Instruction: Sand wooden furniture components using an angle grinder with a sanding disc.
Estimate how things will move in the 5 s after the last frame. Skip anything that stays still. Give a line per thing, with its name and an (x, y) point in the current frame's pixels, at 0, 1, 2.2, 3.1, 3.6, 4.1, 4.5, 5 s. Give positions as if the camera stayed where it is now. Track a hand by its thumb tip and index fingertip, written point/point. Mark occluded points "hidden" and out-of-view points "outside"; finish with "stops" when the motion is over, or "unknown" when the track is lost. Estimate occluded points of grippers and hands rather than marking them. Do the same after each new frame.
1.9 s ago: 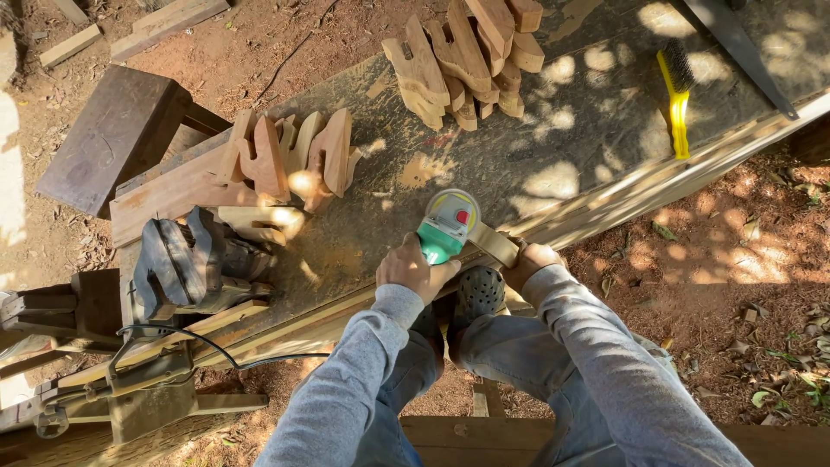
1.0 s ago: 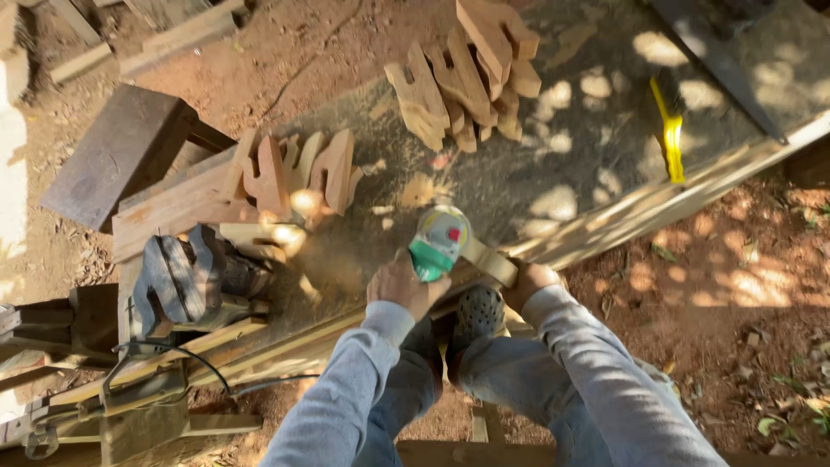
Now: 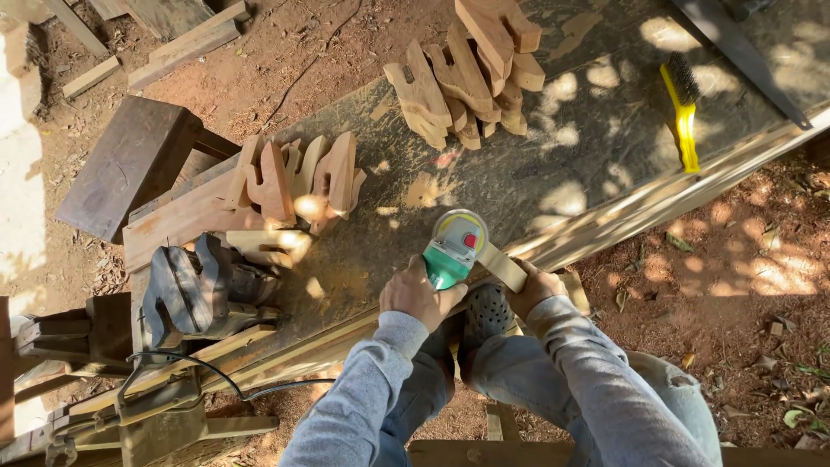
green angle grinder: (449, 261) (438, 250) (435, 256) (429, 253) (432, 252) (429, 249) (434, 260) (451, 270)
left hand: (462, 290)/(427, 278) (458, 274)/(426, 268) (453, 283)/(423, 273) (450, 275)/(435, 273) (458, 271)/(443, 270) (456, 268)/(438, 267) (462, 286)/(436, 276) (459, 301)/(428, 282)
right hand: (505, 291)/(513, 261) (502, 292)/(510, 263) (503, 292)/(507, 263) (518, 274)/(508, 267) (507, 288)/(511, 259) stops

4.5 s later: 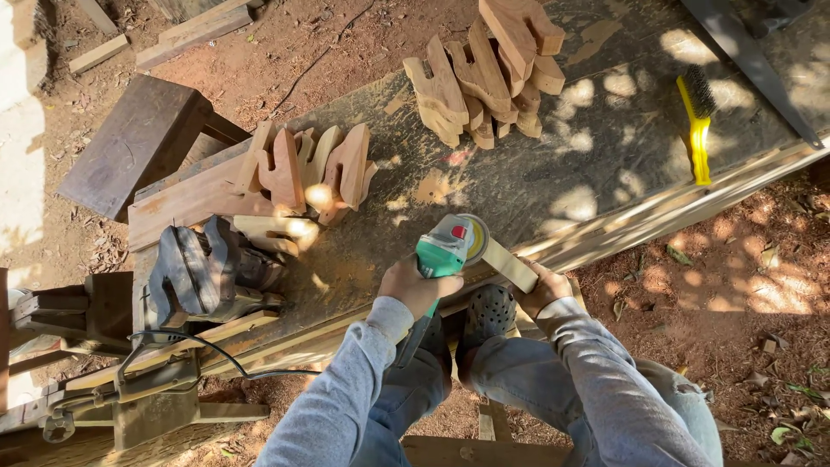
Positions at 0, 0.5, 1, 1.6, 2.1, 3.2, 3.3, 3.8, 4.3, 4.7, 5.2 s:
green angle grinder: (441, 254) (457, 266) (448, 254) (435, 245) (450, 261) (440, 255) (435, 251) (441, 252) (458, 263) (445, 255) (438, 253)
left hand: (468, 281)/(442, 270) (464, 296)/(433, 276) (468, 282)/(431, 271) (461, 268)/(437, 264) (460, 290)/(430, 277) (469, 280)/(443, 270) (464, 275)/(440, 266) (466, 280)/(432, 268) (450, 286)/(436, 275) (462, 280)/(432, 268) (457, 279)/(427, 267)

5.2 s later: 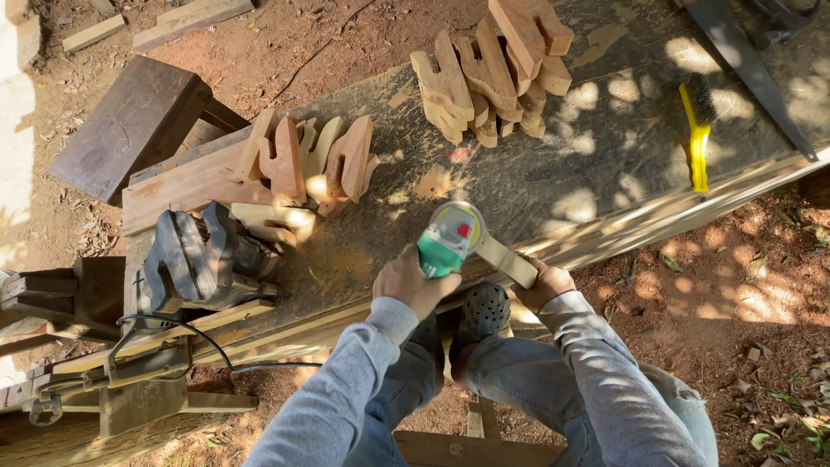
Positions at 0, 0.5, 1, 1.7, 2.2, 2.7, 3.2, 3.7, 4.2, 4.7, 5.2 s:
green angle grinder: (441, 250) (433, 244) (460, 266) (437, 247) (465, 260) (441, 248) (439, 251) (424, 245) (386, 250) (392, 270) (447, 281)
pale notched wooden piece: (507, 261) (508, 259) (513, 262) (514, 260) (518, 264) (512, 262) (518, 259) (518, 256) (529, 253) (553, 242) (536, 243)
left hand: (460, 276)/(429, 264) (456, 271)/(428, 259) (464, 294)/(437, 277) (459, 275)/(435, 266) (470, 288)/(443, 271) (461, 276)/(432, 264) (459, 278)/(433, 264) (451, 267)/(426, 260) (415, 275)/(399, 273) (431, 303)/(404, 294) (466, 316)/(435, 301)
right hand: (512, 289)/(518, 259) (514, 288)/(521, 260) (519, 288)/(522, 258) (512, 281)/(520, 258) (524, 289)/(527, 259) (520, 288)/(526, 260) (523, 285)/(528, 258) (524, 282)/(529, 258) (567, 273)/(522, 254) (528, 277)/(549, 229) (515, 269)/(537, 222)

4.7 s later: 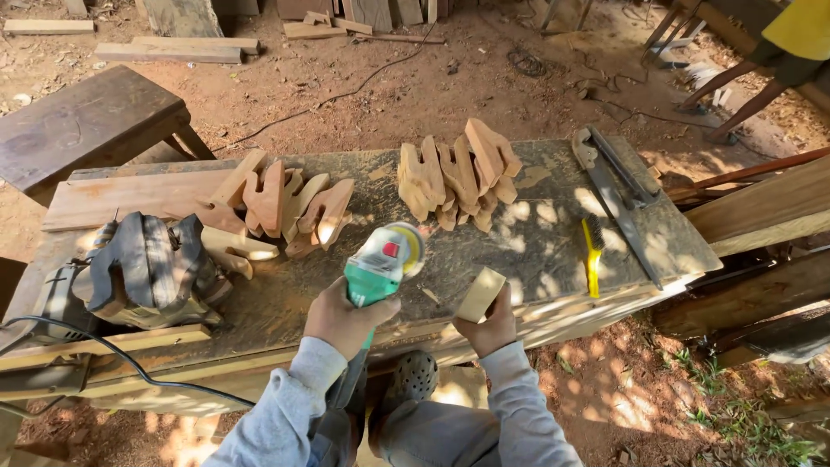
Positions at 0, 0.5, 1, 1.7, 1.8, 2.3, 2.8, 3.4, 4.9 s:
green angle grinder: (372, 279) (418, 296) (429, 305) (408, 295) (412, 300) (392, 282) (374, 277) (382, 276) (440, 296)
pale notched wooden piece: (481, 296) (471, 293) (471, 305) (466, 296) (465, 298) (473, 286) (470, 288) (464, 285) (475, 297)
left hand: (403, 310)/(373, 304) (431, 324)/(400, 314) (442, 335)/(408, 315) (424, 323)/(390, 314) (433, 323)/(397, 316) (420, 310)/(388, 298) (401, 303)/(376, 298) (409, 303)/(384, 298) (453, 326)/(427, 310)
right hand: (458, 321)/(480, 285) (450, 312)/(475, 276) (441, 311)/(466, 278) (449, 319)/(469, 282) (446, 318)/(467, 280) (438, 316)/(473, 283) (483, 277)/(488, 278) (458, 296)/(486, 281) (460, 297)/(478, 284)

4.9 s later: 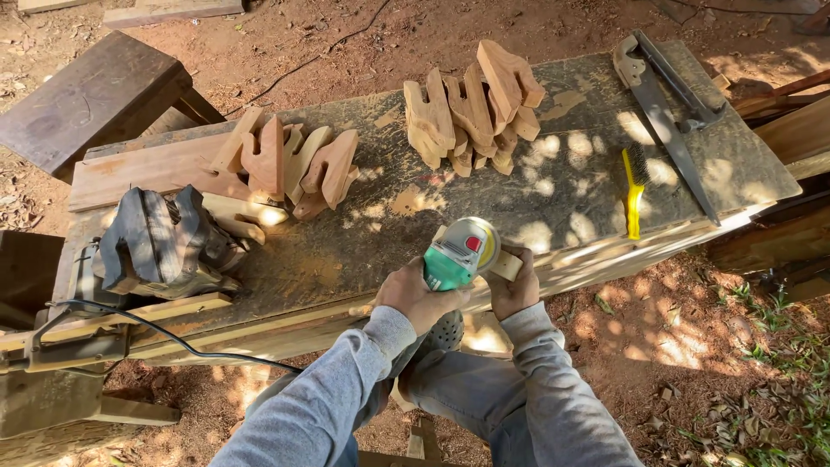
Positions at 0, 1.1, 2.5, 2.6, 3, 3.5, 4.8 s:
green angle grinder: (450, 265) (449, 267) (431, 262) (427, 257) (453, 269) (433, 258) (442, 267)
left hand: (464, 298)/(439, 280) (469, 296)/(441, 279) (449, 291)/(418, 277) (441, 288)/(410, 275) (477, 304)/(456, 286) (451, 290)/(424, 275) (469, 294)/(434, 278)
right hand: (479, 260)/(498, 245) (478, 261)/(494, 245) (473, 262)/(494, 243) (471, 262)/(492, 243) (477, 265)/(495, 253) (472, 266)/(492, 244) (472, 269)/(482, 249)

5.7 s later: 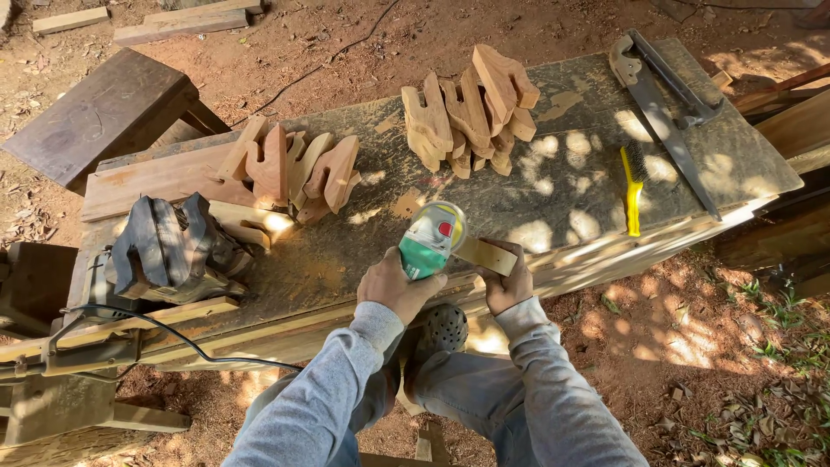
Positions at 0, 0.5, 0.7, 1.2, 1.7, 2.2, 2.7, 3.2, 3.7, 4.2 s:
green angle grinder: (424, 253) (453, 270) (442, 268) (432, 260) (429, 255) (450, 274) (433, 262) (427, 254) (428, 254) (444, 265)
pale notched wooden piece: (482, 253) (502, 258) (498, 257) (489, 254) (492, 253) (502, 256) (491, 253) (491, 253) (493, 252) (502, 258)
left hand: (443, 281)/(412, 270) (479, 302)/(453, 283) (469, 295)/(446, 278) (447, 290)/(418, 278) (460, 284)/(434, 272) (472, 305)/(442, 289) (457, 289)/(424, 275) (455, 278)/(423, 268) (449, 286)/(418, 274) (467, 295)/(444, 277)

